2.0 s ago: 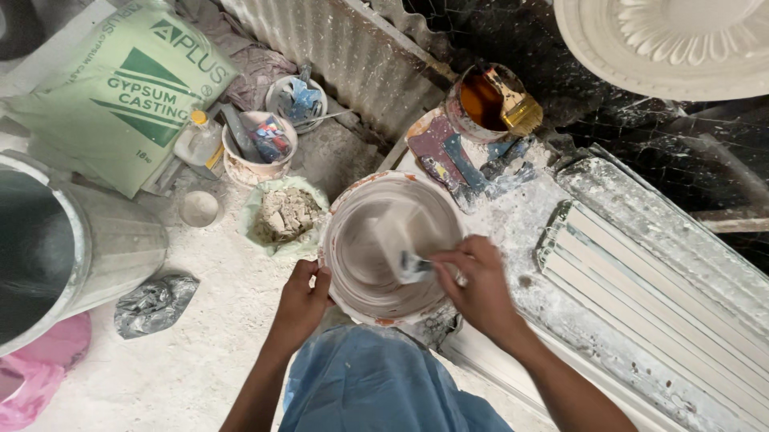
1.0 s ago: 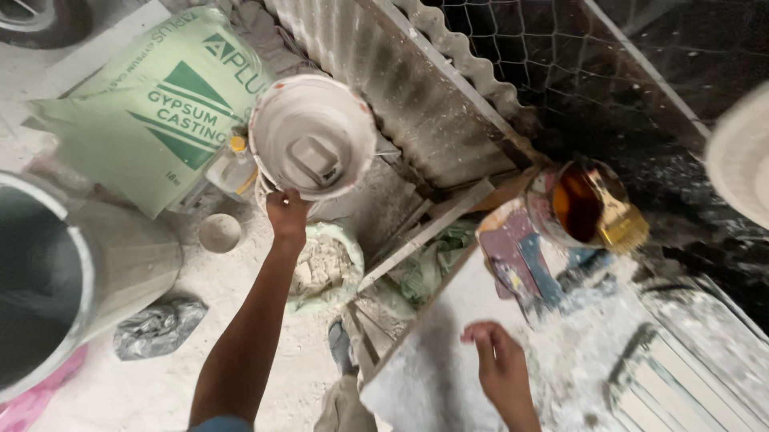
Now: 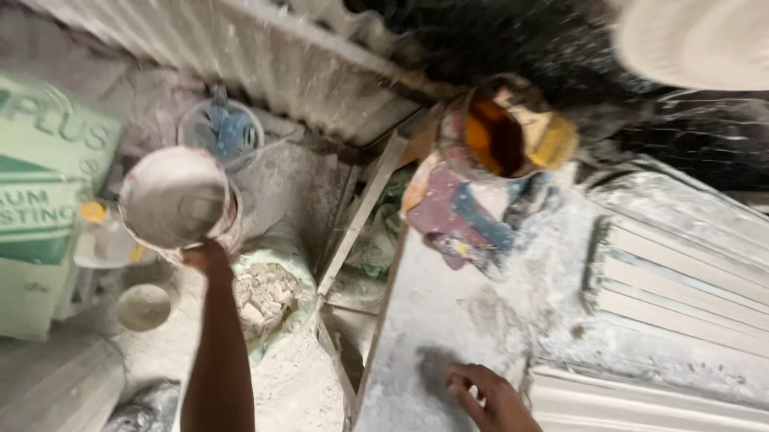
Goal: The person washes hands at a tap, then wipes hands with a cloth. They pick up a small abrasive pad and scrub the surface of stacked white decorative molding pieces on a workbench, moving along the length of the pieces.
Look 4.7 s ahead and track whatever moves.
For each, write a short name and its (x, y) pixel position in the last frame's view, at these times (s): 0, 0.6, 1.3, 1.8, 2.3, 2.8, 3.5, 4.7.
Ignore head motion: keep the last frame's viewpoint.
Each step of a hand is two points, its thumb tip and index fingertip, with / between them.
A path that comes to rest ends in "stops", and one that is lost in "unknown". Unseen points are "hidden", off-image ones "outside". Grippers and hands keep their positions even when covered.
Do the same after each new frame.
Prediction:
small flat plaster-coated scraper: (199, 206) (222, 257) hidden hidden hidden hidden hidden hidden
purple-handled putty knife: (466, 252) (475, 293) (378, 401) (349, 338) (365, 371) (356, 322) (330, 365) (577, 328)
left hand: (252, 240)/(244, 235) (454, 302)/(462, 285) (386, 407)/(393, 405) (357, 343)/(344, 338) (367, 365)/(349, 348) (355, 326)/(361, 320) (361, 358)/(332, 351) (578, 367)/(592, 332)
right hand: (464, 385)/(456, 378) outside outside outside outside outside (655, 414)/(630, 394) (600, 297)/(595, 295)

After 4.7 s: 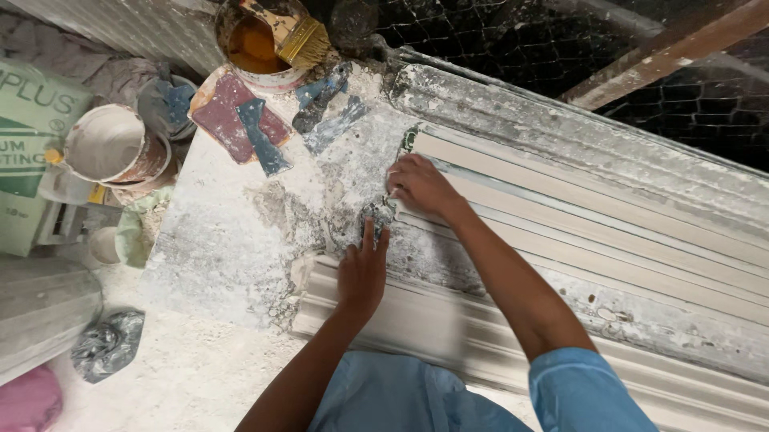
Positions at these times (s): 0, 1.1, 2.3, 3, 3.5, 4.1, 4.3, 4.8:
purple-handled putty knife: (374, 228) (375, 215) (376, 209) (385, 188) (380, 196) (374, 165) (377, 175) (353, 175)
long green mold filled with plaster: (583, 228) (583, 228) (583, 228) (583, 228) (583, 228) (583, 228) (672, 268) (650, 268)
left hand: (371, 264)/(382, 229) (365, 247)/(384, 223) (378, 235)/(389, 205) (380, 223)/(392, 195) (372, 223)/(383, 189) (383, 175)/(367, 181) (386, 185)/(375, 194) (364, 190)/(354, 189)
right hand: (395, 197)/(393, 197) (415, 204)/(419, 201) (418, 199)/(422, 192) (418, 198)/(421, 192) (417, 199)/(421, 196) (553, 267)/(536, 271) (560, 263)/(543, 268) (544, 271)/(529, 273)

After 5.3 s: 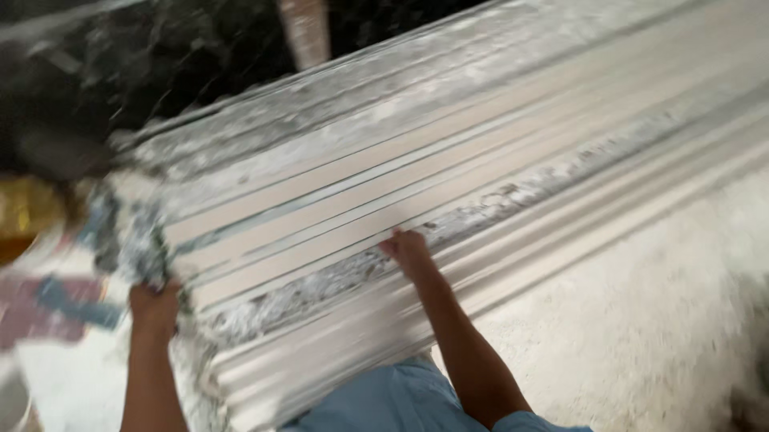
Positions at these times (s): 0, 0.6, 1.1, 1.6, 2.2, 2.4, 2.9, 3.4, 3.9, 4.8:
purple-handled putty knife: (151, 271) (184, 292) (206, 302) (204, 286) (199, 282) (193, 265) (190, 254) (181, 246) (157, 330) (220, 341)
long green mold filled with plaster: (457, 168) (433, 171) stops
left hand: (179, 282)/(162, 287) (199, 297)/(179, 298) (222, 328)/(213, 293) (217, 311)/(210, 279) (212, 310)/(206, 271) (211, 305)/(203, 266) (207, 287)/(201, 256) (184, 277)/(193, 239) (159, 372)/(177, 323) (204, 376)/(233, 333)
right hand: (395, 231)/(387, 244) (389, 218)/(391, 217) (220, 264)/(224, 259) (229, 261)/(235, 258) (199, 248)/(205, 238) (219, 239)/(224, 236) (217, 235)/(221, 232) (218, 246)/(223, 243) (373, 243)/(375, 225) (378, 249)/(392, 212)

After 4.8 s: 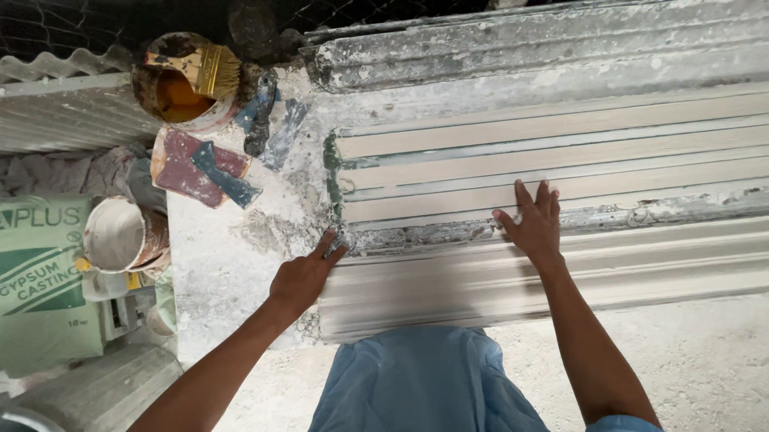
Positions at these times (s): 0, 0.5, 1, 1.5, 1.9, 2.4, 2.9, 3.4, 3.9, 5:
purple-handled putty knife: (333, 245) (343, 240) (394, 226) (395, 226) (422, 225) (453, 224) (453, 219) (345, 235) (426, 226) (454, 226)
left hand: (313, 270)/(344, 242) (325, 261)/(357, 240) (360, 242)/(393, 237) (355, 241)/(388, 237) (393, 242)/(416, 233) (424, 235)/(443, 231) (430, 236)/(444, 234) (320, 240)/(359, 238) (405, 238)/(432, 235) (434, 237)/(458, 234)
right hand: (494, 213)/(520, 182) (497, 216)/(519, 183) (529, 213)/(549, 182) (533, 212)/(548, 183) (534, 212)/(548, 185) (534, 214)/(546, 186) (533, 212)/(546, 185) (531, 212)/(543, 184) (549, 216)/(558, 189) (597, 222)/(608, 191)

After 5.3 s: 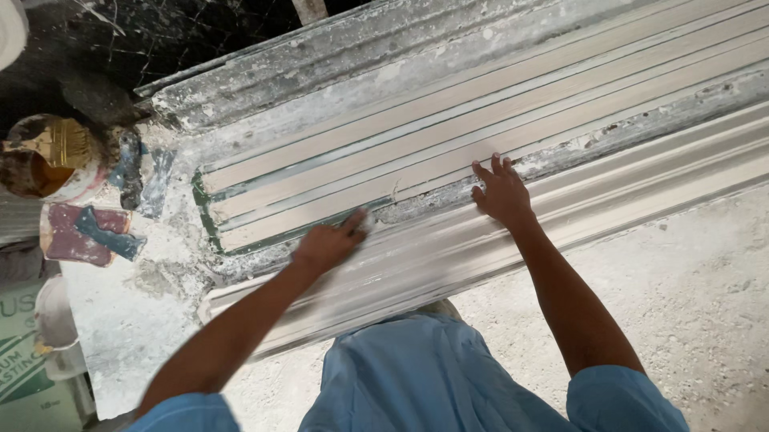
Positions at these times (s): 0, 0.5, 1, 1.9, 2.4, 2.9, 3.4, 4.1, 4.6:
purple-handled putty knife: (362, 223) (383, 207) (405, 198) (413, 202) (455, 177) (487, 167) (433, 192) (487, 165) (478, 178)
left hand: (342, 248)/(361, 236) (364, 229)/(379, 221) (390, 221)/(402, 213) (405, 215)/(422, 207) (440, 195)/(457, 189) (475, 180)/(480, 179) (419, 203)/(440, 195) (482, 173)/(484, 175) (464, 193)/(478, 185)
right hand: (475, 190)/(475, 163) (473, 190)/(475, 164) (471, 193)/(476, 166) (482, 196)/(485, 166) (489, 192)/(497, 157) (496, 196)/(512, 171) (496, 196)/(504, 179) (555, 206)/(557, 191) (512, 203)/(516, 188)

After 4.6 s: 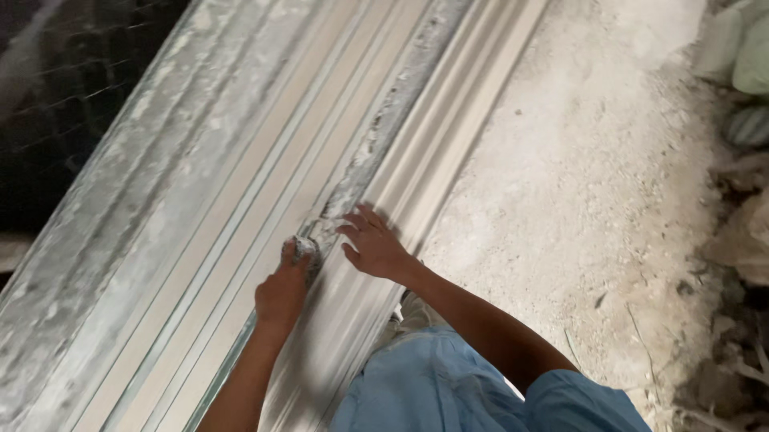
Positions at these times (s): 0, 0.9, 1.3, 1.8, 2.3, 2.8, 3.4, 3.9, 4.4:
purple-handled putty knife: (300, 252) (283, 279) (330, 193) (320, 214) (319, 217) (331, 180) (292, 294) (322, 237) (356, 173)
left hand: (297, 277)/(307, 256) (279, 302)/(295, 280) (327, 213)/(338, 199) (319, 235)/(330, 216) (322, 245)/(326, 219) (333, 211)/(340, 182) (296, 295)/(297, 292) (329, 243)/(326, 242) (362, 192)/(359, 190)
right hand: (345, 247)/(341, 231) (341, 216)/(341, 187) (359, 209)/(359, 186) (366, 186)/(361, 163) (389, 123)/(378, 87) (392, 121)/(376, 89) (395, 111)/(379, 86) stops

